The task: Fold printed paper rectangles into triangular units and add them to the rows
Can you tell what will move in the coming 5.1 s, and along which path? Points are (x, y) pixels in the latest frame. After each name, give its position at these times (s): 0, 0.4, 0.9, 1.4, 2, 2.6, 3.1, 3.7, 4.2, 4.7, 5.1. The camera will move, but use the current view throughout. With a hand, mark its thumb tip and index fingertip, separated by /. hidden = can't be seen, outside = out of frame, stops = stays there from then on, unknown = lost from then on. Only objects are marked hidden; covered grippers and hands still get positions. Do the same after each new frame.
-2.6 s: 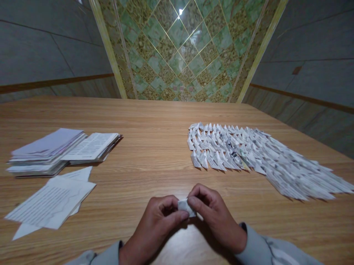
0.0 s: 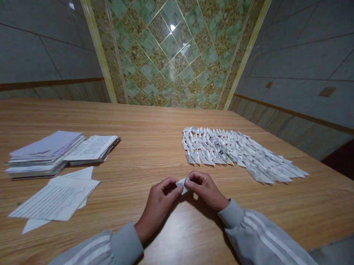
folded printed paper boat: (183, 185) (184, 191) (184, 195) (183, 195) (183, 197) (184, 185) (181, 182) (182, 182) (182, 186) stops
left hand: (185, 188)/(184, 190) (184, 189)/(182, 194) (184, 189)/(184, 192) (182, 187)/(180, 196) (183, 187)/(182, 193) (176, 178)/(175, 185) (170, 175)/(168, 181) (174, 182)/(172, 179) (181, 188)/(175, 179) stops
right hand: (185, 183)/(187, 188) (184, 185)/(185, 186) (182, 189)/(183, 188) (183, 189)/(185, 189) (183, 189)/(184, 191) (191, 178)/(191, 180) (192, 181)/(187, 183) (187, 186)/(194, 189) (186, 186)/(189, 188) (184, 189)/(188, 196) (184, 189)/(187, 197)

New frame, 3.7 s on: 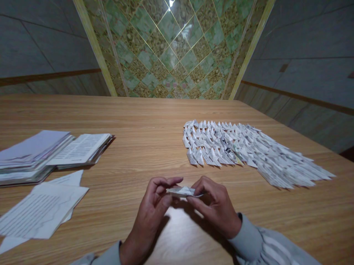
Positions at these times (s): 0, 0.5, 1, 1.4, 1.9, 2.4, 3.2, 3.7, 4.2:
folded printed paper boat: (182, 192) (181, 197) (181, 197) (180, 196) (180, 194) (177, 195) (187, 199) (271, 187) (267, 176)
left hand: (172, 193)/(169, 188) (180, 199)/(174, 187) (181, 198)/(175, 182) (182, 197)/(176, 183) (175, 186)/(176, 188) (176, 188)/(175, 194) (176, 188)/(179, 197) (181, 193)/(181, 186) (181, 195)/(181, 188)
right hand: (188, 197)/(196, 202) (186, 197)/(191, 199) (184, 199)/(190, 207) (184, 199)/(188, 207) (185, 196)/(187, 204) (186, 194)/(184, 209) (202, 194)/(201, 203) (279, 189)/(275, 192) (273, 182)/(273, 187)

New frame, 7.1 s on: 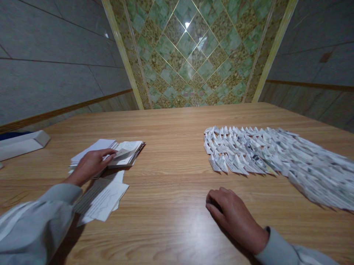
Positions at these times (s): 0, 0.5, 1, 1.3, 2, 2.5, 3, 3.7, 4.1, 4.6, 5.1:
printed paper rectangle: (123, 151) (178, 187) (211, 207) (214, 203) (208, 200) (208, 200) (208, 201) (210, 204) (210, 202) (210, 192) (212, 190)
left hand: (118, 152)/(116, 154) (165, 200)/(172, 202) (202, 230)/(206, 211) (199, 215)/(205, 197) (195, 218)/(209, 212) (193, 222)/(210, 213) (205, 253)/(215, 216) (188, 241)/(199, 217) (201, 214)/(202, 218) (205, 205)/(205, 207) (194, 191)/(199, 198)
right hand: (210, 205)/(211, 210) (204, 215)/(196, 189) (221, 217)/(228, 229) (218, 206)/(227, 217) (219, 203)/(227, 209) (220, 200)/(226, 205) (220, 200)/(215, 193) (225, 232)/(219, 222) (216, 214)/(221, 218) (212, 202)/(216, 208) (219, 198)/(217, 181)

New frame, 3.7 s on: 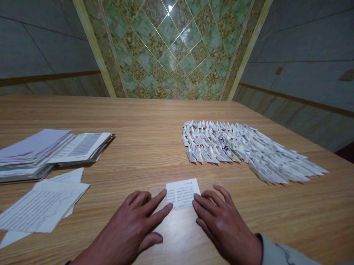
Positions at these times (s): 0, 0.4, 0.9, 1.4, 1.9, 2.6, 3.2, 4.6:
printed paper rectangle: (183, 194) (183, 191) (182, 185) (182, 184) (186, 194) (184, 190) stops
left hand: (161, 233)/(173, 207) (175, 204)/(176, 208) (179, 195)/(179, 197) (168, 183)/(173, 190) (174, 204)/(178, 204) (176, 198)/(176, 192) (182, 205)/(186, 196) (179, 226)/(182, 197)
right hand: (196, 217)/(192, 209) (190, 202)/(193, 205) (186, 191)/(189, 196) (192, 187)/(191, 171) (195, 192)/(194, 200) (189, 189)/(196, 197) (190, 189)/(196, 193) (191, 189)/(188, 183)

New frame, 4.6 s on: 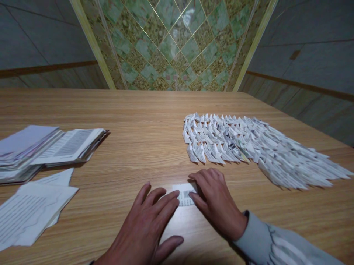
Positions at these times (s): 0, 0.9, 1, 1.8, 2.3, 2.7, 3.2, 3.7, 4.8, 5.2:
printed paper rectangle: (185, 194) (182, 194) (182, 194) (182, 195) (181, 195) (182, 194) (182, 194) (185, 192) (182, 203) (185, 191)
left hand: (178, 237)/(181, 203) (165, 219)/(180, 196) (165, 219)/(181, 196) (156, 209)/(173, 206) (175, 209)/(172, 205) (174, 206)/(171, 205) (172, 200)/(170, 207) (172, 208)/(184, 202) (168, 205)/(176, 201) (170, 212)/(180, 205)
right hand: (191, 193)/(189, 187) (184, 215)/(176, 208) (184, 215)/(176, 208) (187, 209)/(184, 212) (187, 211)/(184, 214) (187, 211)/(183, 212) (187, 209)/(186, 213) (186, 210)/(188, 214) (181, 222)/(184, 205) (194, 200)/(184, 195)

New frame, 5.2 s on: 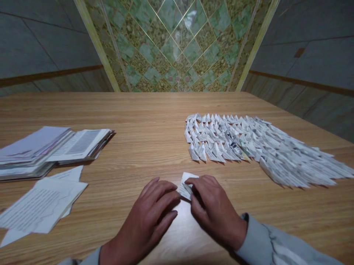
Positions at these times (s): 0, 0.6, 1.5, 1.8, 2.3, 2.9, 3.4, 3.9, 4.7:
printed paper rectangle: (186, 187) (182, 197) (180, 194) (180, 193) (181, 189) (181, 188) (183, 189) (185, 189) (184, 198)
left hand: (172, 207)/(181, 200) (178, 210)/(180, 215) (174, 202)/(168, 206) (175, 201)/(168, 205) (179, 205)/(179, 205) (179, 203)/(179, 204) (170, 197)/(175, 196) (176, 206)/(181, 205) (179, 219)/(185, 211)
right hand: (195, 196)/(185, 191) (195, 196)/(189, 194) (183, 204)/(188, 206) (183, 203)/(188, 204) (183, 205)/(184, 201) (183, 202)/(186, 205) (190, 194)/(189, 200) (186, 199)/(190, 207) (193, 210)/(191, 206)

